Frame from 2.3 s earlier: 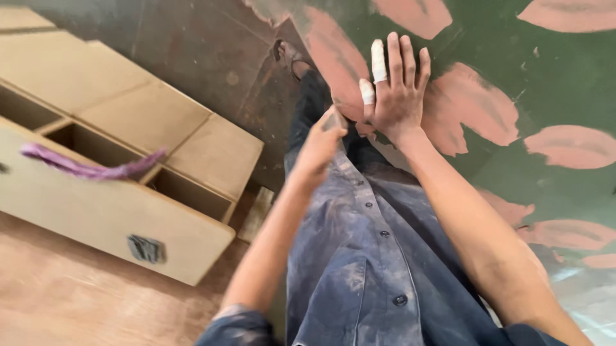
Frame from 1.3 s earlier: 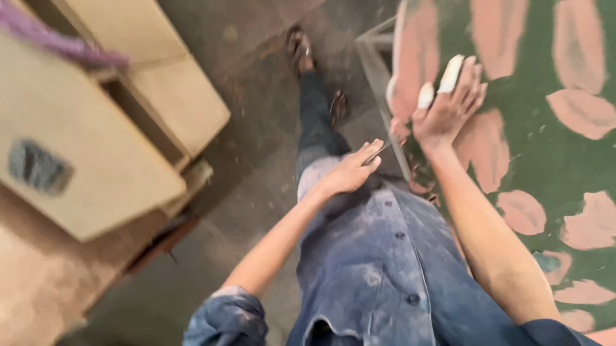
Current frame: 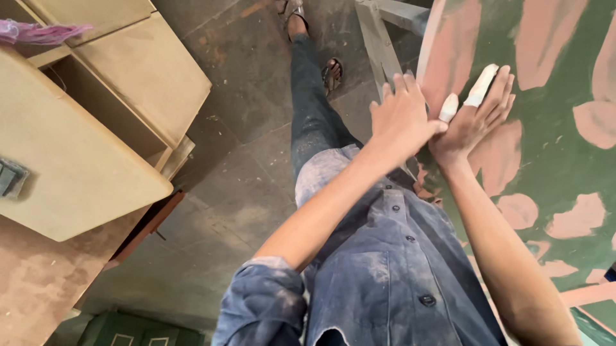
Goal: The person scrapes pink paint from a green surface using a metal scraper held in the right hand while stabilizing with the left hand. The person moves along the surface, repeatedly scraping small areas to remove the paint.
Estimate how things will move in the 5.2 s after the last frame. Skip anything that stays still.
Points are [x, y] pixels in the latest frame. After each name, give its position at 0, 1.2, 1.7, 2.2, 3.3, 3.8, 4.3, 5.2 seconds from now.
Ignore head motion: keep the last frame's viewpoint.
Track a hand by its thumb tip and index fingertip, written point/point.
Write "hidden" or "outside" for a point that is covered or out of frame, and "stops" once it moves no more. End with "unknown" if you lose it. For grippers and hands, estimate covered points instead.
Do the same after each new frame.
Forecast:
small flat metal scraper: [409, 77] [372, 88] [397, 68] [390, 92] [395, 117] [388, 118] [380, 115] [387, 120]
left hand: [446, 128]/[407, 81] [378, 90]/[368, 81] [390, 53]/[411, 65] [359, 87]/[392, 79] [392, 135]/[393, 107] [382, 126]/[381, 119] [369, 125]/[375, 116] [381, 131]/[380, 122]
right hand: [454, 94]/[493, 68] [450, 94]/[487, 67] [440, 92]/[472, 67] [431, 92]/[465, 66] [435, 112]/[465, 87] [430, 112]/[461, 88] stops

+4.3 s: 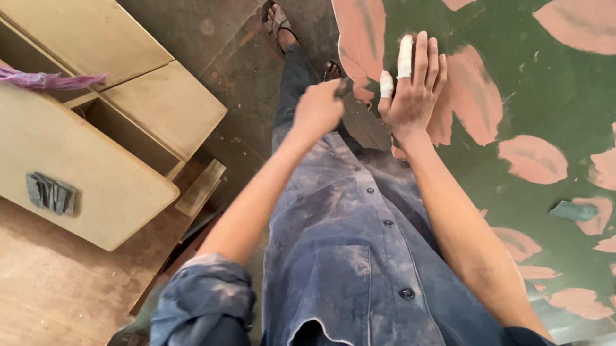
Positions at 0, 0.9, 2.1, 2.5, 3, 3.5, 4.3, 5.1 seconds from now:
small flat metal scraper: [344, 87] [356, 92] [354, 110] [351, 105] [349, 105] [352, 112] [359, 110] [383, 94]
left hand: [334, 98]/[341, 90] [349, 103]/[351, 96] [373, 121]/[357, 79] [366, 128]/[358, 91] [349, 123]/[349, 90] [352, 121]/[350, 84] [361, 115]/[356, 95] [386, 111]/[368, 82]
right hand: [387, 72]/[409, 39] [385, 73]/[410, 40] [385, 76]/[411, 42] [382, 76]/[407, 43] [380, 79]/[404, 46] [382, 78]/[407, 46] [386, 74]/[411, 43] [406, 67]/[433, 33]

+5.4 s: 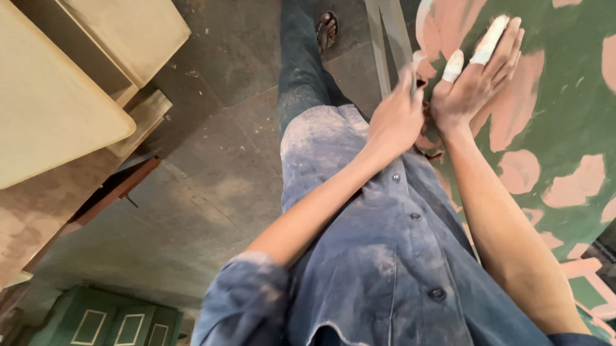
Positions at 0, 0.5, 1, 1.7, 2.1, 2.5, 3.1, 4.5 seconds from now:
small flat metal scraper: [415, 79] [394, 84] [418, 66] [419, 78] [411, 71] [414, 63] [389, 79] [391, 48]
left hand: [415, 99]/[412, 69] [400, 89]/[385, 70] [444, 90]/[405, 48] [424, 83]/[411, 57] [422, 75]/[397, 58] [441, 71]/[399, 54] [375, 85]/[382, 69] [377, 60]/[390, 42]
right hand: [461, 51]/[504, 21] [465, 54]/[505, 23] [463, 53]/[505, 25] [463, 53]/[503, 23] [459, 54]/[500, 25] [452, 55]/[495, 28] stops

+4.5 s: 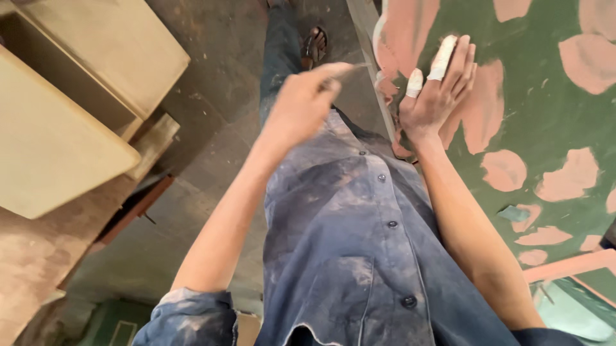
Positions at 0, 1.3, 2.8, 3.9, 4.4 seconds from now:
small flat metal scraper: [348, 71] [335, 85] [308, 72] [359, 56] [343, 66]
left hand: [337, 84]/[347, 66] [423, 73]/[443, 53] [415, 43]/[456, 31] [421, 40]/[463, 27] [420, 40]/[459, 29]
right hand: [419, 69]/[453, 41] [332, 83]/[345, 76] [295, 76]/[310, 72] [361, 54]/[359, 56] [339, 64]/[340, 59]

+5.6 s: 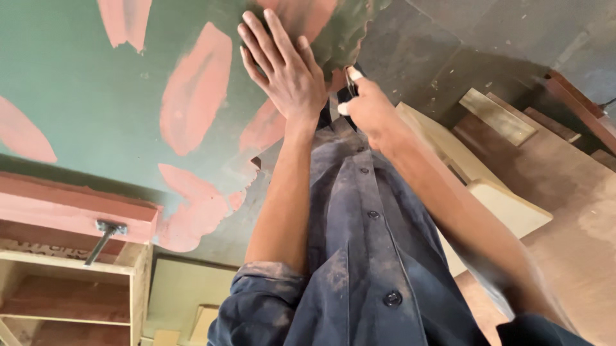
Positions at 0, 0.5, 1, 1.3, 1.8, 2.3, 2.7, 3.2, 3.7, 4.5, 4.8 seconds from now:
small flat metal scraper: [350, 85] [355, 83] [354, 79] [356, 76] [356, 83] [356, 85] [365, 94] [333, 86] [337, 73] [357, 70] [359, 73]
left hand: [301, 37]/[265, 12] [304, 35]/[269, 12] [304, 34]/[269, 11] [303, 34]/[268, 11] [304, 35]/[268, 10] [302, 34]/[267, 10] [296, 37]/[264, 12] [278, 37]/[250, 11] [281, 39]/[251, 12] [298, 39]/[267, 15] [298, 38]/[266, 13]
right hand: [341, 103]/[338, 68] [353, 92]/[346, 71] [345, 87]/[336, 80] [347, 82]/[338, 80] [359, 97]/[349, 74] [358, 95]/[348, 69] [379, 106]/[361, 88] [342, 99]/[337, 81] [344, 76]/[335, 62] [356, 81]/[346, 74] [361, 82]/[350, 73]

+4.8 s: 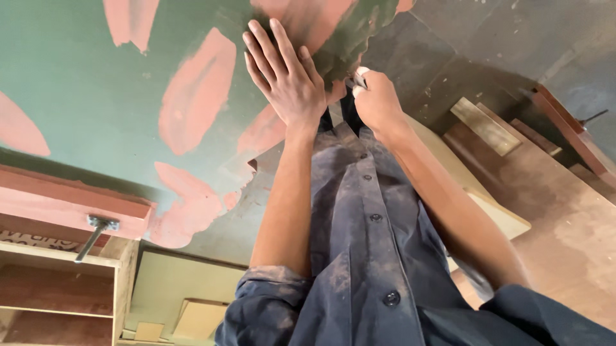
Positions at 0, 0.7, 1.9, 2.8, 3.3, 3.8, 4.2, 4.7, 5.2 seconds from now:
small flat metal scraper: [357, 81] [354, 80] [369, 64] [369, 66] [369, 79] [366, 72] [364, 79] [359, 84] [362, 66]
right hand: [359, 90]/[348, 80] [347, 79]/[336, 62] [366, 79]/[356, 67] [365, 84]/[350, 70] [363, 92]/[350, 66] [358, 86]/[345, 70] [355, 92]/[342, 66] [349, 97]/[338, 63] [358, 85]/[345, 69]

